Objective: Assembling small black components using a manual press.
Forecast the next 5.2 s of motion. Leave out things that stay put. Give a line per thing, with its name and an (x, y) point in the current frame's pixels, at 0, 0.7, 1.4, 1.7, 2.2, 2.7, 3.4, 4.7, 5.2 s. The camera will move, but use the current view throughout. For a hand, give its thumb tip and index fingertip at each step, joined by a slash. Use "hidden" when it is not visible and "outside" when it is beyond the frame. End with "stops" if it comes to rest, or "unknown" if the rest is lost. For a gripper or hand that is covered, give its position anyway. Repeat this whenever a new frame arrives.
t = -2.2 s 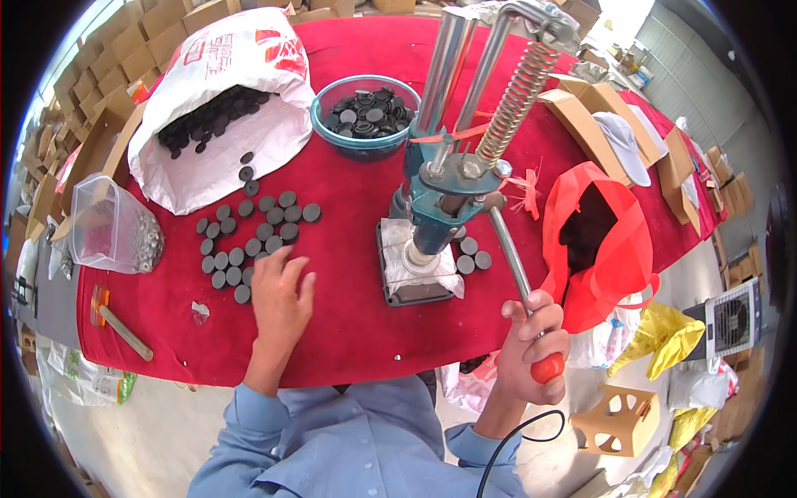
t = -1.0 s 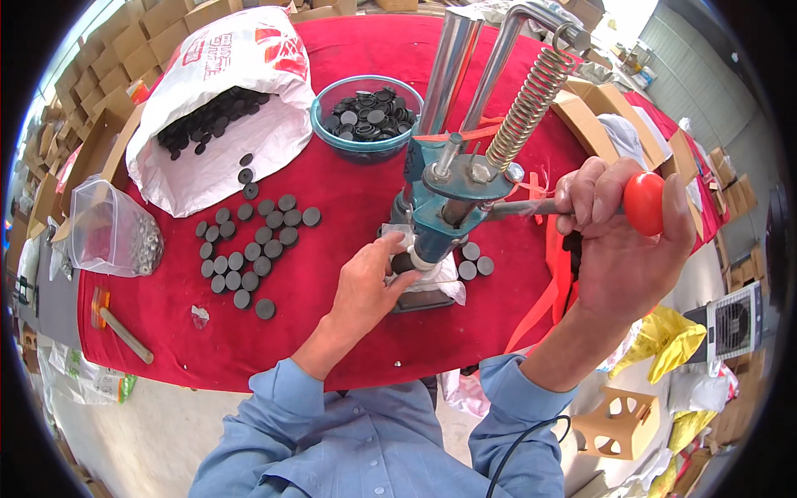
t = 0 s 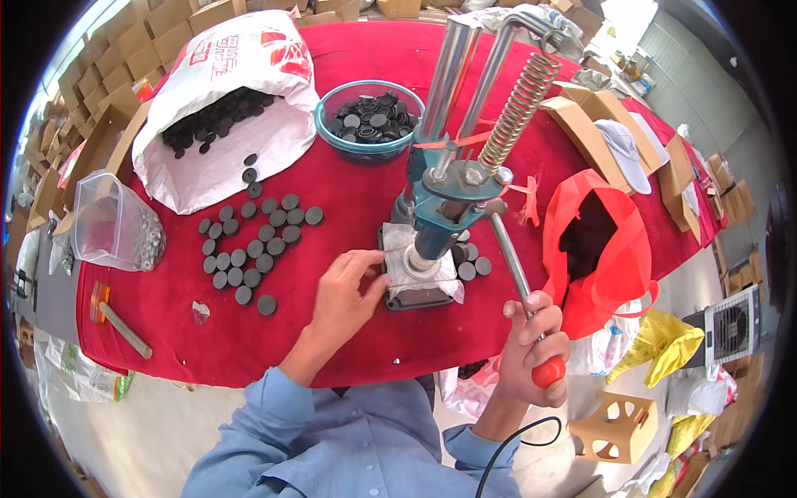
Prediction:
metal press lever with red knob: (528, 303) (537, 299) (569, 197) (570, 215) (527, 298) (525, 298) (551, 256) (535, 287) (530, 293)
black plastic disc: (267, 304) (277, 310) (413, 257) (412, 257) hidden hidden hidden hidden hidden
black plastic disc: (243, 295) (243, 295) (243, 295) (243, 295) (243, 295) (243, 295) (284, 294) hidden hidden
left hand: (385, 279)/(381, 256) (292, 319)/(276, 291) (432, 269)/(415, 226) (432, 272)/(414, 225) (368, 258)/(360, 230) (241, 296)/(222, 274) (295, 304)/(283, 282) (395, 272)/(393, 242) (274, 285)/(268, 260)
right hand: (557, 393)/(530, 367) (575, 392)/(545, 366) (671, 154)/(600, 177) (675, 208)/(607, 212) (564, 391)/(530, 369) (557, 391)/(530, 370) (648, 329)/(578, 307) (584, 386)/(540, 346) (557, 397)/(528, 368)

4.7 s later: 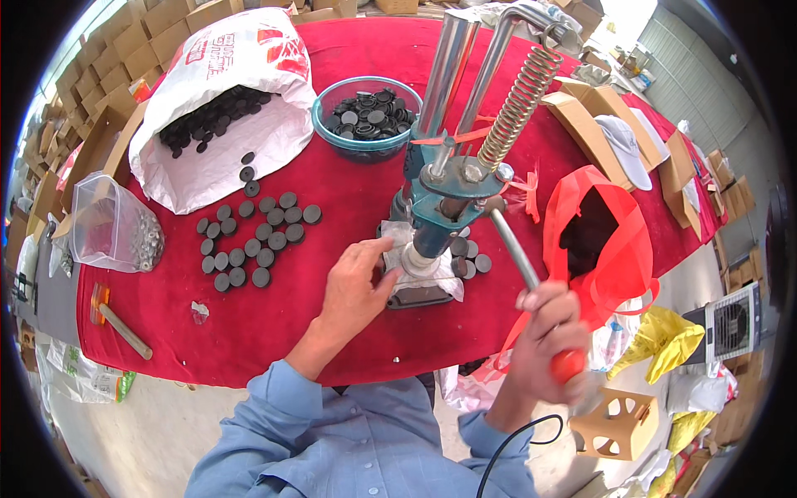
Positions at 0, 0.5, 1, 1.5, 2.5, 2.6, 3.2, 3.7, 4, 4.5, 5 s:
metal press lever with red knob: (533, 286) (528, 292) (549, 266) (562, 223) (526, 298) (527, 290) (556, 227) (557, 227) (559, 228) stops
black plastic disc: (260, 278) (264, 279) (352, 264) (411, 257) hidden hidden hidden hidden hidden hidden hidden
black plastic disc: (294, 233) (294, 233) (294, 233) (294, 233) (299, 231) (300, 232) (404, 258) stops
left hand: (393, 272)/(390, 242) (272, 286)/(266, 262) (366, 272)/(349, 237) (428, 271)/(415, 229) (307, 228)/(297, 207) (309, 229)/(299, 209) (411, 274)/(401, 239) (420, 272)/(407, 240) (418, 272)/(410, 238) (418, 271)/(413, 241) (413, 274)/(411, 244)
right hand: (583, 386)/(539, 346) (556, 396)/(527, 367) (636, 360)/(572, 330) (684, 240)/(599, 252) (560, 391)/(529, 364) (567, 390)/(534, 362) (686, 264)/(587, 267) (685, 262)/(593, 272) (695, 271)/(592, 269) (676, 286)/(596, 274) (673, 293)/(599, 279)

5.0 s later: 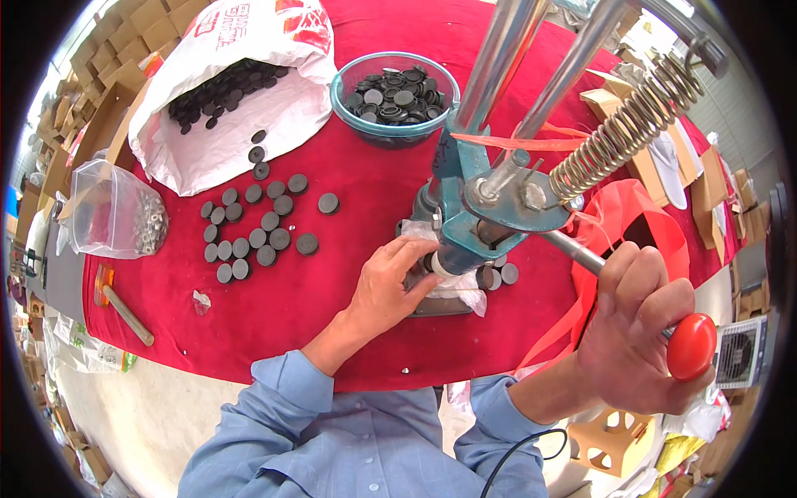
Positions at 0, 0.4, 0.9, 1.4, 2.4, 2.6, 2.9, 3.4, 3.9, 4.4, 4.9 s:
metal press lever with red knob: (616, 278) (617, 276) (631, 257) (631, 254) (582, 320) (556, 328) (558, 331) (606, 289) (620, 280) (588, 315) (566, 328)
black plastic disc: (306, 244) (306, 244) (306, 244) (306, 244) (306, 244) (306, 244) (310, 245) (407, 264) (428, 262) hidden hidden
black plastic disc: (329, 203) (329, 203) (329, 203) (329, 203) (329, 203) (329, 203) (329, 203) (329, 203) (329, 203) (329, 203) (346, 214)
left hand: (432, 279)/(433, 246) (437, 277)/(438, 246) (443, 275)/(443, 243) (444, 276)/(445, 237) (443, 281)/(434, 232) (381, 259)/(381, 235) (322, 267)/(322, 244) (409, 278)/(405, 243) (441, 275)/(434, 238) (379, 229)/(375, 206) (353, 223)/(346, 201)
right hand: (711, 378)/(643, 341) (716, 362)/(646, 338) (747, 293)/(673, 283) (747, 281)/(697, 259) (634, 434)/(599, 402) (573, 433)/(545, 412) (580, 432)/(549, 411) (714, 357)/(648, 345) (734, 323)/(657, 322) (650, 418)/(600, 394) (597, 432)/(558, 398)

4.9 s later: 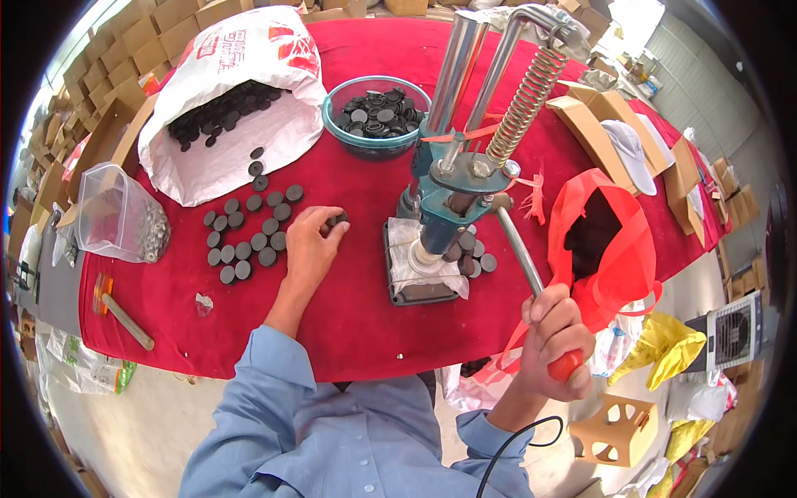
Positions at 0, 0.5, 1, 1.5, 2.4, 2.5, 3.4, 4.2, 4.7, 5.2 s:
metal press lever with red knob: (537, 288) (563, 232) (563, 231) (563, 231) (530, 294) stops
black plastic disc: (336, 220) (404, 253) (405, 260) (411, 263) hidden hidden hidden hidden hidden hidden
black plastic disc: hidden hidden hidden hidden hidden hidden (329, 281) (353, 298) stops
left hand: (343, 228)/(336, 209) (408, 268)/(397, 235) (408, 276)/(404, 248) (416, 275)/(413, 237) (284, 249)/(267, 226) (265, 248)/(245, 226) (321, 255)/(298, 224) (295, 258)/(277, 220) (266, 223)/(258, 201) (327, 217)/(323, 184)
right hand: (586, 378)/(542, 356) (675, 257)/(601, 269) (679, 264)/(598, 270) (680, 264)/(602, 275) (569, 392)/(531, 367) (563, 393)/(533, 371) (572, 386)/(537, 366) stops

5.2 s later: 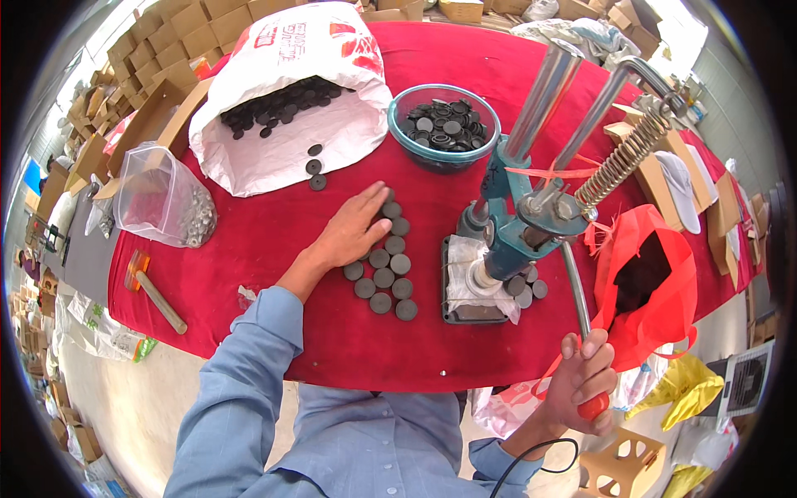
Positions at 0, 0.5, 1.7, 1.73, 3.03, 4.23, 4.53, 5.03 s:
metal press lever with red knob: (584, 324) (582, 324) (622, 282) (623, 282) (577, 318) (619, 291) (620, 291) (577, 326)
black plastic disc: (406, 310) (406, 310) (448, 339) (449, 331) hidden hidden hidden hidden
black plastic disc: hidden (430, 258) (430, 258) (430, 258) (434, 258) (471, 283) (472, 279) hidden
left hand: (385, 224)/(384, 189) (396, 255)/(408, 230) (444, 351)/(453, 327) (445, 343)/(452, 319) (428, 273)/(436, 250) (472, 300)/(472, 257) (479, 292)/(474, 251) (420, 289)/(415, 262)
right hand: (604, 424)/(576, 401) (605, 426)/(572, 400) (705, 328)/(640, 330) (708, 318)/(642, 323) (594, 423)/(562, 395) (697, 356)/(629, 351) (700, 361)/(626, 348) (592, 430)/(560, 406)

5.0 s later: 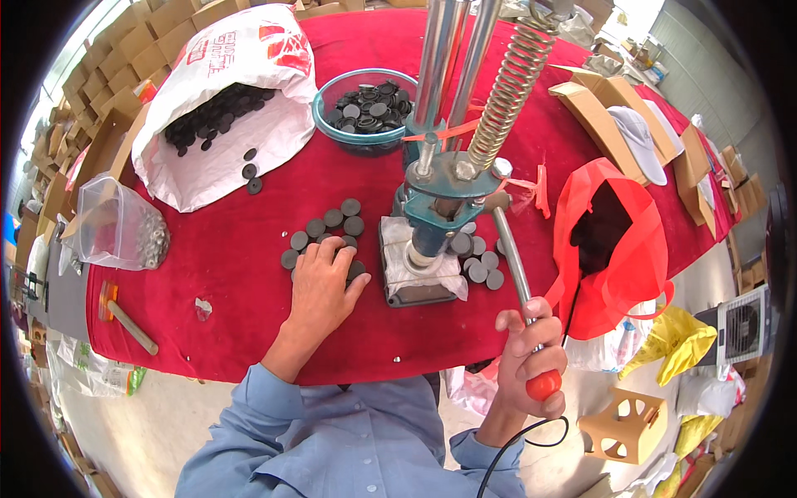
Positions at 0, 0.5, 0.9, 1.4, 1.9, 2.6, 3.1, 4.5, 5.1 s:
metal press lever with red knob: (523, 293) (532, 280) (552, 249) (553, 250) (544, 263) (525, 289) (533, 286) (523, 289) (532, 277)
black plastic disc: (355, 270) (373, 274) (398, 269) (409, 257) hidden hidden hidden hidden hidden
black plastic disc: (324, 303) (324, 303) (324, 303) (324, 303) (324, 303) (325, 306) (342, 312) hidden hidden
black plastic disc: (344, 293) (344, 293) (344, 293) (344, 293) (344, 293) (344, 293) (344, 293) (344, 295) (396, 266)
left hand: (363, 275)/(353, 249) (384, 286)/(372, 254) (412, 283)/(397, 242) (427, 270)/(409, 230) (422, 271)/(407, 234) (331, 317)/(326, 292) (355, 324)/(344, 293) (352, 315)/(352, 294) (404, 277)/(384, 237)
right hand: (557, 405)/(520, 380) (589, 390)/(535, 354) (668, 320)/(574, 312) (667, 321)/(575, 314) (643, 362)/(560, 337) (565, 392)/(520, 370) (588, 389)/(535, 358) (565, 392)/(525, 367) (599, 379)/(537, 348)

